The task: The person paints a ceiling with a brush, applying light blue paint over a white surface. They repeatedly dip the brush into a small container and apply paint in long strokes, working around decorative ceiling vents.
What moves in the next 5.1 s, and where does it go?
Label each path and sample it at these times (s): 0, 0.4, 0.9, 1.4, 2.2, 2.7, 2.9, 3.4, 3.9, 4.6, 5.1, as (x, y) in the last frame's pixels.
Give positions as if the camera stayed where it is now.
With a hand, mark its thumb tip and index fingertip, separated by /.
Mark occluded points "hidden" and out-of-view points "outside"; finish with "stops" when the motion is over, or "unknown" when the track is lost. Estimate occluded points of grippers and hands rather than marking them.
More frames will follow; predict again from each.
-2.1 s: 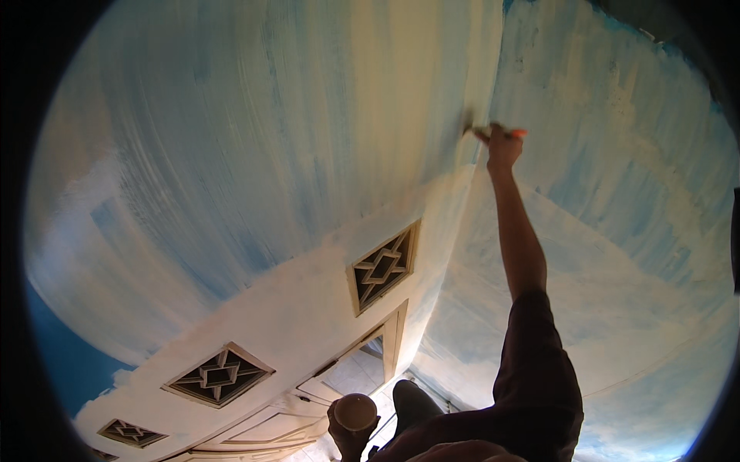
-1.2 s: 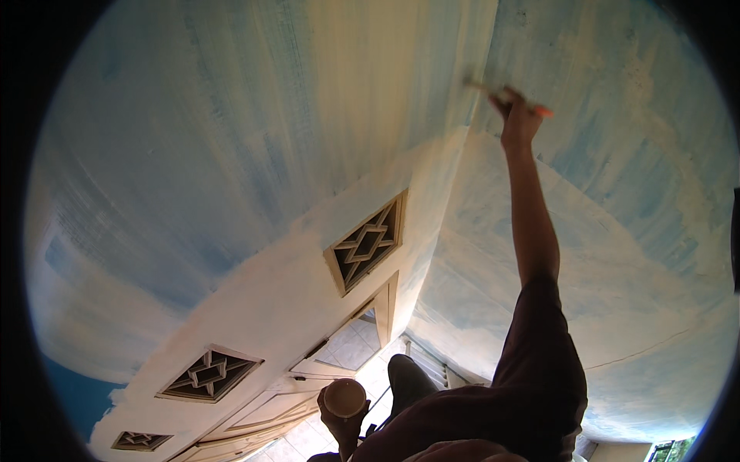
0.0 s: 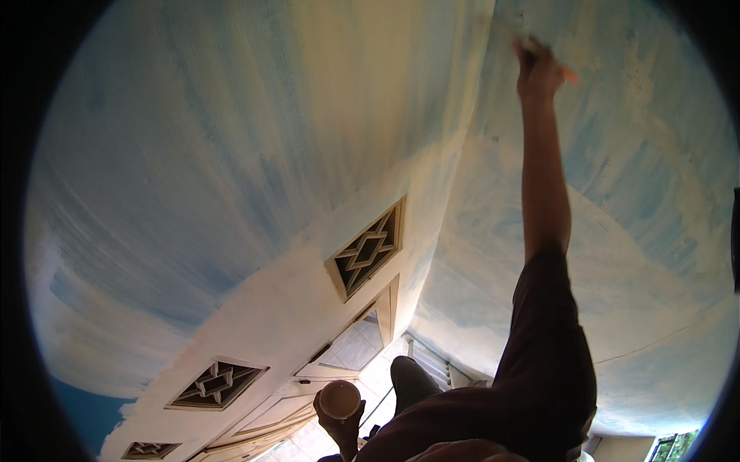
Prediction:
paintbrush with orange-tipped handle: (536, 55) (492, 138) (514, 11) outside (501, 82) outside (536, 6) (489, 140) (495, 78) (493, 151) (500, 40)
small round paint cup: (339, 400) (335, 406) (330, 402) (333, 403) (325, 408) (324, 408) (328, 414) (320, 417) (322, 417) hidden hidden
left hand: (364, 404)/(324, 392) (359, 403)/(321, 392) (352, 397)/(315, 387) (353, 398)/(317, 390) (343, 404)/(315, 398) (343, 406)/(310, 401) (346, 410)/(312, 406) (339, 415)/(306, 410) (339, 413)/(305, 408) unknown
right hand: (537, 44)/(530, 39) (492, 130)/(490, 130) (507, 0)/(507, 6) outside (496, 70)/(494, 77) outside outside (488, 132)/(487, 133) (492, 69)/(490, 68) (497, 141)/(491, 139) (496, 30)/(492, 29)

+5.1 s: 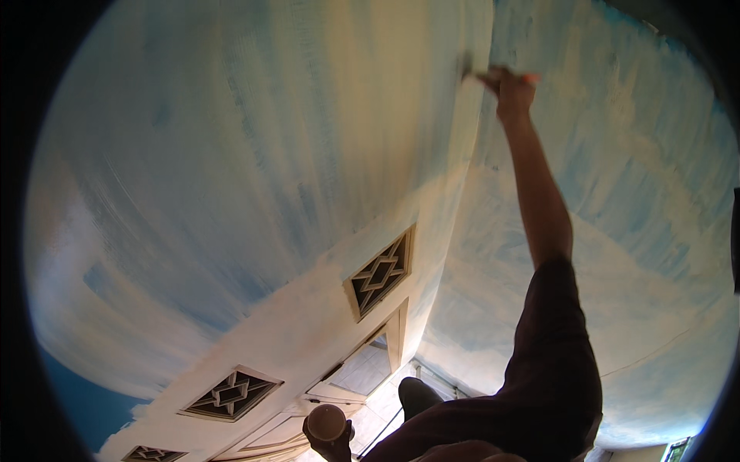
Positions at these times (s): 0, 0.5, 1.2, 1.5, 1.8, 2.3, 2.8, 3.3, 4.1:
paintbrush with orange-tipped handle: (499, 76) (523, 142) (486, 134) (508, 12) (530, 75) (494, 131) (493, 155) (492, 178) outside
small round paint cup: hidden hidden hidden hidden hidden hidden (318, 426) (316, 433) (313, 442)
right hand: (495, 67)/(492, 66) (526, 138)/(524, 131) (486, 128)/(483, 127) (509, 11)/(507, 9) (530, 75)/(534, 73) (491, 124)/(490, 129) outside (489, 169)/(489, 172) outside

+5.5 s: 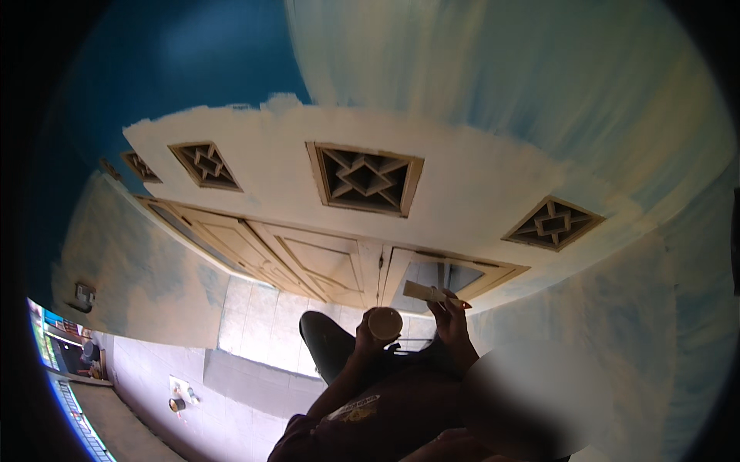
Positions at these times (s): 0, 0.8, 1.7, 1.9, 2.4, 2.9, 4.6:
paintbrush with orange-tipped handle: (437, 296) (419, 330) (433, 348) (432, 347) (435, 344) (434, 347) (470, 276)
small round paint cup: (385, 323) (405, 336) (403, 316) (401, 316) (404, 314) (406, 316) (409, 297)
left hand: (400, 335)/(378, 308) (418, 350)/(408, 318) (418, 334)/(399, 298) (418, 333)/(397, 298) (420, 333)/(405, 299) (422, 334)/(405, 298) (425, 325)/(411, 273)
right hand: (447, 299)/(444, 288) (425, 335)/(411, 329) (442, 366)/(433, 359) (441, 363)/(431, 357) (441, 361)/(432, 354) (442, 361)/(434, 354) (485, 277)/(481, 263)

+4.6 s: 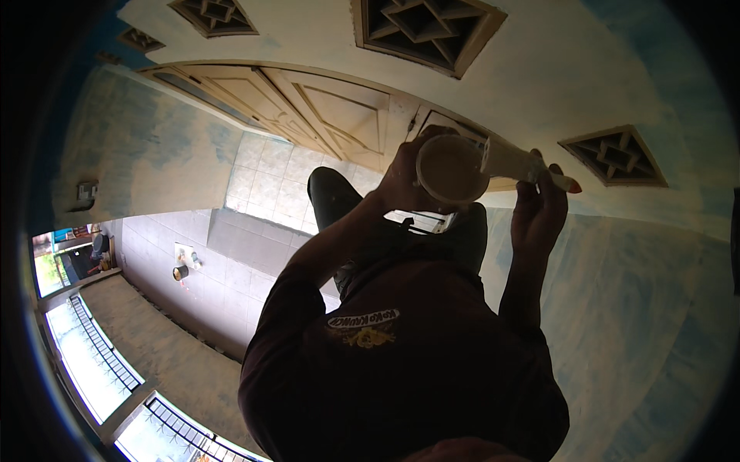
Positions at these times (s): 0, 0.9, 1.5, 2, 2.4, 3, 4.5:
paintbrush with orange-tipped handle: (527, 169) (513, 173) (499, 210) (498, 212) (497, 211) (531, 203) hidden
small round paint cup: (452, 170) (446, 159) (457, 150) (457, 152) (455, 152) (457, 149) (447, 155)
left hand: (462, 210)/(461, 140) (452, 193)/(457, 134) (462, 188)/(470, 130) (459, 188)/(466, 125) (459, 189)/(465, 126) (465, 187)/(468, 125) (458, 189)/(458, 136)
right hand: (545, 178)/(543, 159) (523, 177)/(525, 165) (506, 224)/(492, 205) (505, 228)/(488, 208) (503, 227)/(485, 206) (530, 213)/(526, 187) unknown

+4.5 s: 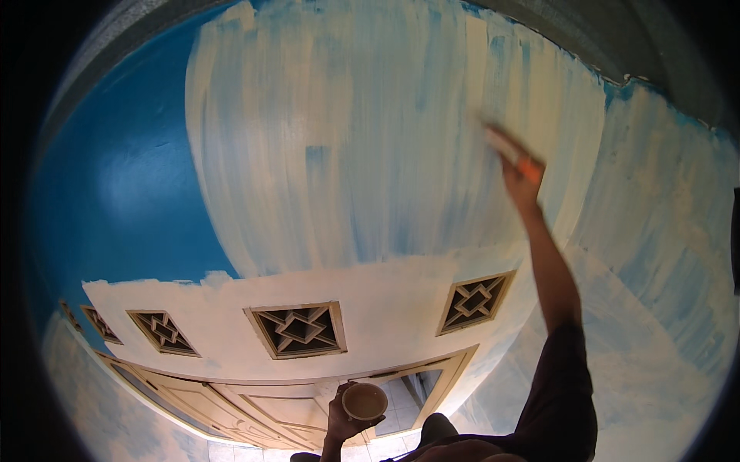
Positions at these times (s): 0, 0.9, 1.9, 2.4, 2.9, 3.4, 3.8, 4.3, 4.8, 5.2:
paintbrush with orange-tipped handle: (509, 150) (497, 42) (467, 119) (520, 135) (550, 61) (471, 283) (568, 90) (491, 273) (487, 285) (484, 294)
small round paint cup: (364, 402) (360, 398) (351, 406) (350, 409) (351, 407) (357, 416) stops
left hand: (385, 416)/(364, 387) (382, 413)/(354, 383) (374, 420)/(347, 393) (372, 423)/(345, 396) (373, 421)/(345, 392) (378, 430)/(354, 401) (376, 429)/(350, 399) (377, 431)/(353, 401) (374, 428)/(346, 399) (378, 432)/(356, 404)
right hand: (499, 155)/(496, 133) (494, 52)/(487, 34) (460, 131)/(455, 107) (502, 134)/(511, 122) (532, 35)/(541, 44) (472, 265)/(475, 266) (543, 55)/(550, 64) (495, 257)/(497, 263) (536, 48)/(541, 58) (492, 279)/(492, 283)

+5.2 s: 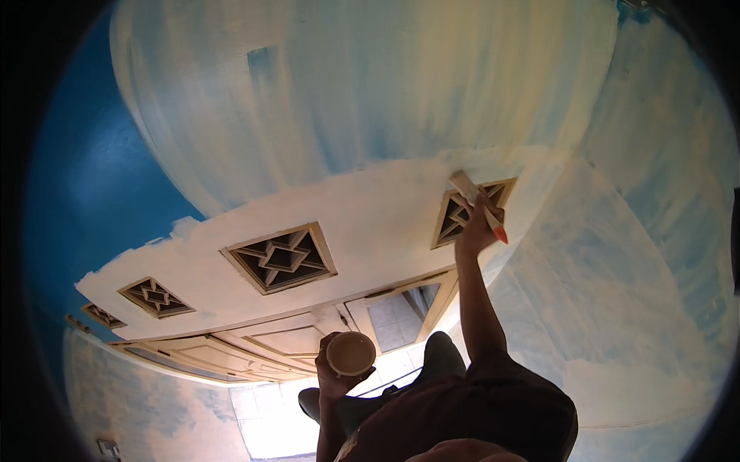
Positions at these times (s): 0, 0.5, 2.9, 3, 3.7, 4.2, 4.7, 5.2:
paintbrush with orange-tipped handle: (480, 206) hidden hidden hidden (515, 83) (487, 174) (490, 20) (514, 37)
left hand: (374, 368)/(348, 339) (370, 360)/(339, 333) (369, 370)/(335, 343) (370, 374)/(335, 348) (375, 376)/(340, 349) (372, 374)/(336, 345) (371, 369)/(336, 344) (365, 371)/(329, 344)
right hand: (489, 189)/(489, 194) outside unknown

